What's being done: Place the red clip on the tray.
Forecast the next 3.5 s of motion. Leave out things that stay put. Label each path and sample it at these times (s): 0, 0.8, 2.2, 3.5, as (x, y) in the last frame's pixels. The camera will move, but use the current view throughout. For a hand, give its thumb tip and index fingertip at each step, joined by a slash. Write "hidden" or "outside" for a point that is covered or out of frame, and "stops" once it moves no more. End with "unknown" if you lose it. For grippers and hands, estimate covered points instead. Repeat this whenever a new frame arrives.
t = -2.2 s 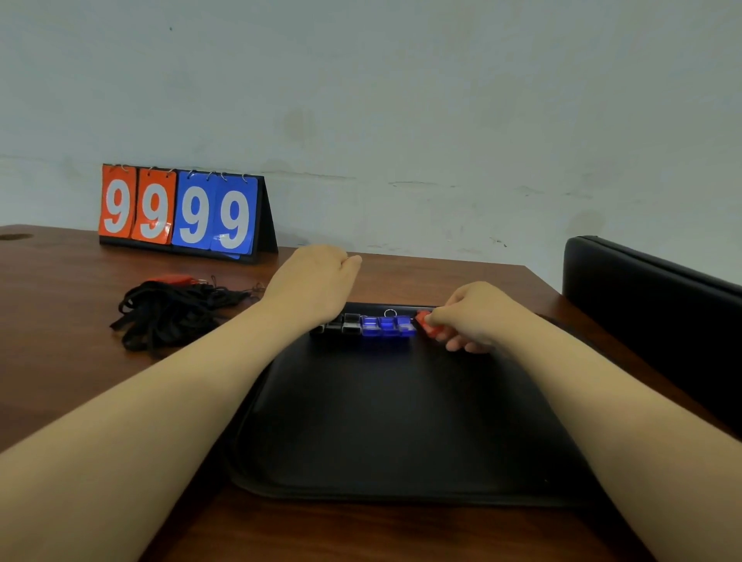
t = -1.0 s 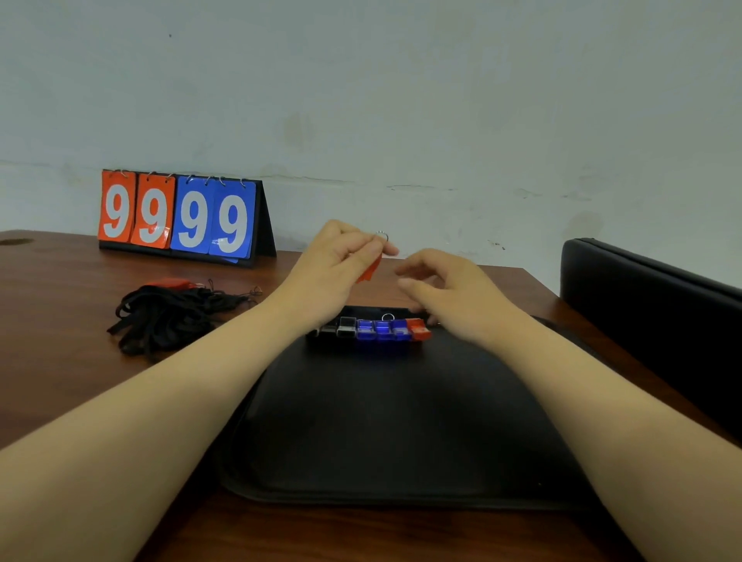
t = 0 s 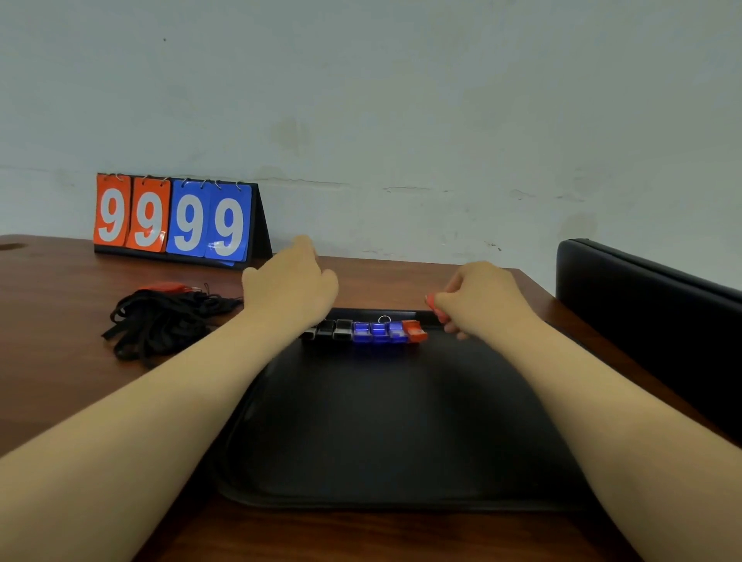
red plastic clip: (436, 307) (437, 334) hidden (430, 332)
red plastic clip: (166, 287) (166, 287) (169, 289) (419, 292)
left hand: (321, 264)/(315, 261) (306, 301)/(296, 313) (178, 295)/(172, 279) (407, 258)/(417, 270)
right hand: (434, 295)/(443, 310) (425, 317)/(438, 329) (244, 292)/(251, 293) (411, 286)/(411, 262)

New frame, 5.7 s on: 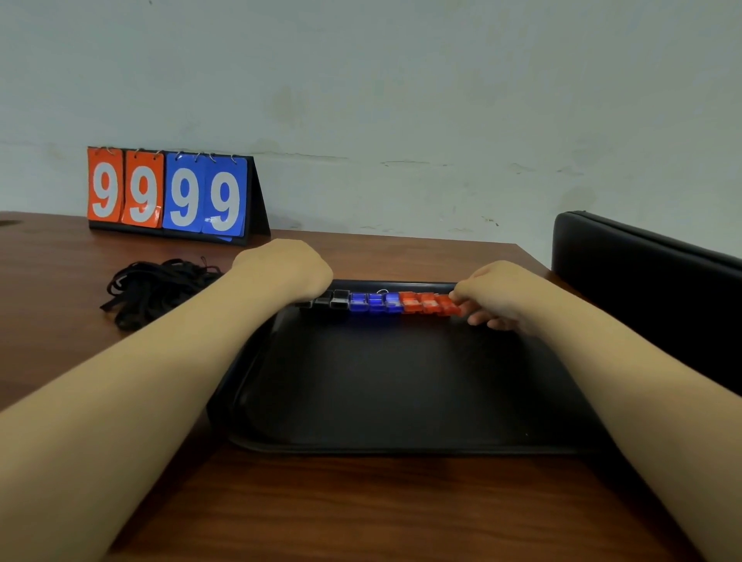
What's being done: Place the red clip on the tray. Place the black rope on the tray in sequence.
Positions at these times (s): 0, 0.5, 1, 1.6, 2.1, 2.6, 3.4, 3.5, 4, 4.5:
left hand: (306, 275)/(300, 295) (304, 278)/(298, 296) (371, 307)/(306, 298) (376, 314)/(314, 304) (382, 313)/(318, 306) (377, 311)/(313, 299) (328, 316)/(299, 298) (327, 317)/(296, 299) (334, 314)/(300, 297) (190, 268)/(206, 255)
right hand: (452, 295)/(451, 306) (449, 294)/(448, 308) (419, 305)/(444, 307) (405, 308)/(444, 298) (395, 302)/(442, 301) (414, 306)/(450, 303) (448, 315)/(454, 306) (447, 313)/(453, 307) (444, 310)/(454, 306) (391, 287)/(395, 274)

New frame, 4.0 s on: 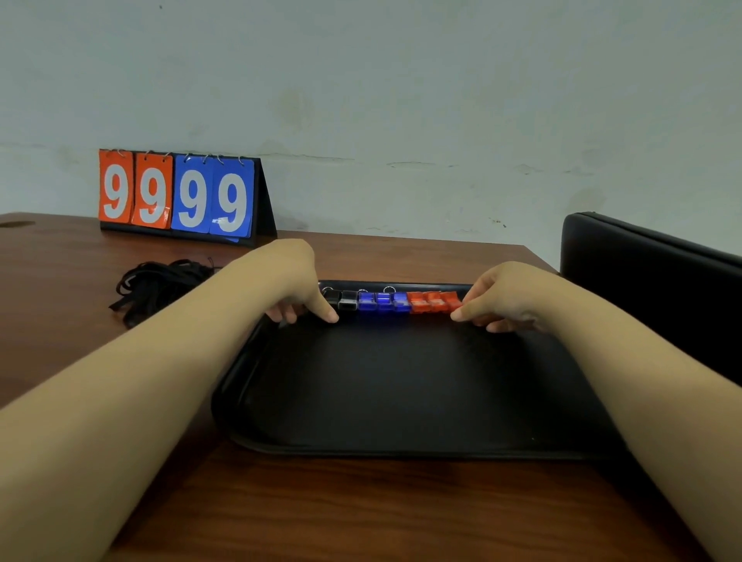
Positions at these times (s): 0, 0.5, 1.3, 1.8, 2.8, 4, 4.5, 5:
black rope lanyard: hidden hidden (181, 308) (129, 271) (326, 301) (438, 366) (434, 366) (461, 350)
bundle of black ropes: (159, 287) (159, 287) (159, 287) (116, 303) (154, 295) (97, 310) (77, 313) (77, 313)
left hand: (339, 316)/(305, 299) (197, 269)/(213, 256) (184, 310)/(174, 312) (167, 289)/(179, 294) (163, 284)/(156, 272) (131, 306)/(147, 278) (299, 283)/(322, 280) (316, 337)/(324, 332)
right hand: (450, 313)/(460, 308) (396, 289)/(400, 276) (230, 295)/(229, 299) (272, 226)/(274, 243) (475, 301)/(487, 316) (505, 313)/(536, 324) (498, 321)/(515, 318) (612, 297)/(595, 288)

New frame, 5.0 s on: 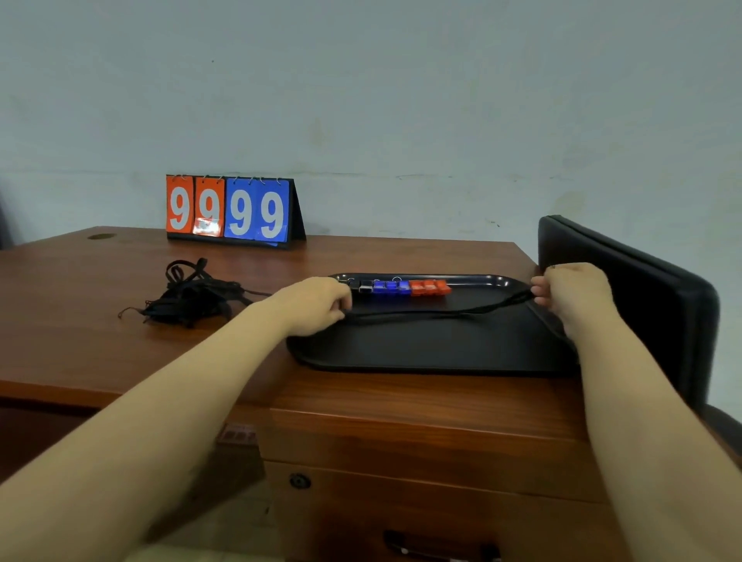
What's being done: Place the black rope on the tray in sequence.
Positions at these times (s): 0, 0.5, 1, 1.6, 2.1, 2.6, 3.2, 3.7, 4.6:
black rope lanyard: (438, 313) (417, 283) (419, 296) (419, 298) stops
black rope lanyard: hidden hidden hidden hidden hidden hidden (235, 315) (303, 308) (363, 296)
bundle of black ropes: (189, 298) (189, 298) (189, 298) (189, 298) (189, 298) (189, 298) (189, 298) (218, 291) (174, 300)
left hand: (344, 311)/(349, 308) (303, 267)/(305, 269) (313, 284)/(303, 287) (318, 286)/(325, 287) (292, 276)/(301, 266) (224, 324)/(242, 304) (249, 316)/(243, 307) (218, 308)/(195, 289) (225, 296)/(226, 297)
right hand: (549, 279)/(539, 273) (549, 276)/(550, 275) (526, 299)/(536, 301) (494, 301)/(493, 285) (480, 290)/(484, 289) (290, 302)/(290, 312) (248, 303)/(249, 311) (389, 315)/(382, 316) (496, 275)/(493, 286)

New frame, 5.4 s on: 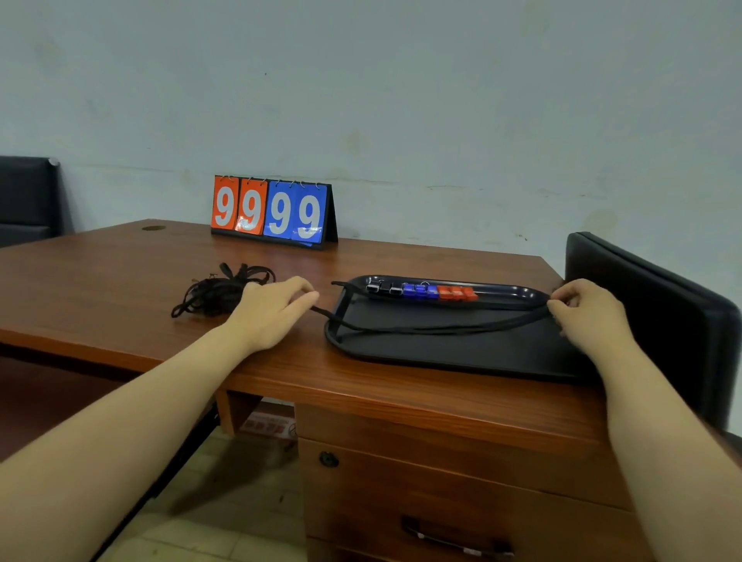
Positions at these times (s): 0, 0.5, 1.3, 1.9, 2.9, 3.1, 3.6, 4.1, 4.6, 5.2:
black rope lanyard: (431, 330) (437, 289) (446, 304) (442, 303) (430, 304) stops
black rope lanyard: hidden hidden hidden hidden hidden (210, 294) (220, 297) (232, 302) (246, 309) (290, 293)
bundle of black ropes: (221, 293) (221, 293) (221, 293) (221, 293) (237, 287) (265, 281) (263, 280) (252, 271) (252, 271) (228, 286)
left hand: (315, 292)/(315, 292) (318, 270)/(326, 264) (335, 276)/(326, 274) (337, 281)/(344, 282) (214, 292)/(215, 283) (181, 285)/(177, 269) (208, 302)/(203, 303) (226, 298)/(236, 295) (255, 313)/(262, 306) (231, 291)/(226, 283)
right hand: (553, 300)/(550, 299) (567, 286)/(560, 294) (575, 291)/(570, 278) (534, 311)/(525, 315) (246, 310)/(237, 302) (245, 303)/(252, 297) (257, 308)/(262, 302) (249, 317)/(234, 310) (259, 304)/(244, 296) (371, 294)/(366, 296)

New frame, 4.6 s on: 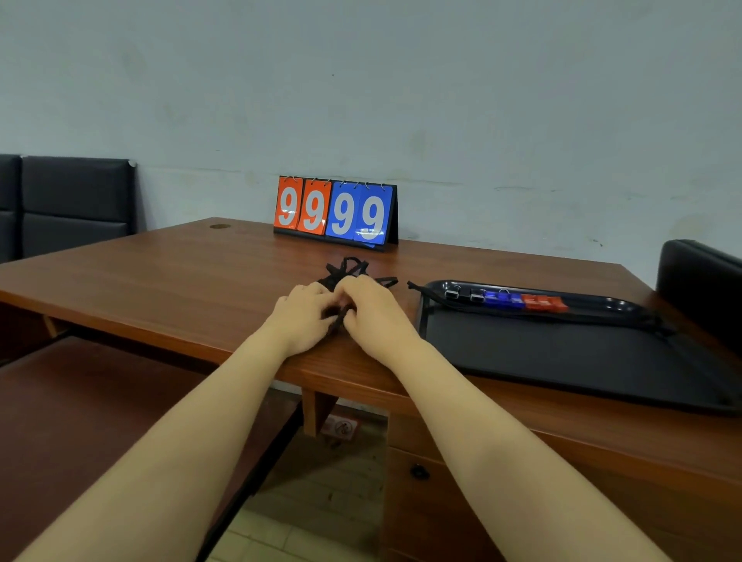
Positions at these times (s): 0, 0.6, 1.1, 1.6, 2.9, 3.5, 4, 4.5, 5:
black rope lanyard: (339, 313) (385, 299) (500, 317) (535, 335) (564, 316) (558, 320) (579, 334) stops
black rope lanyard: hidden hidden hidden hidden (324, 334) (324, 334) (324, 334) (345, 319) (391, 301)
bundle of black ropes: (345, 275) (321, 289) (309, 294) (297, 296) stops
left hand: (338, 316)/(343, 309) (317, 293)/(310, 284) (303, 300)/(293, 290) (391, 294)/(404, 273) (430, 292)/(426, 285) (419, 284)/(417, 287) (304, 289)/(312, 283) (336, 318)/(350, 312) (342, 302)/(343, 302)
right hand: (349, 308)/(334, 299) (464, 302)/(461, 305) (616, 309)/(606, 323) (654, 317)/(639, 314) (626, 328)/(620, 325) (609, 319)/(616, 317) (377, 333)/(375, 326) (356, 317)/(355, 312) (463, 291)/(459, 293)

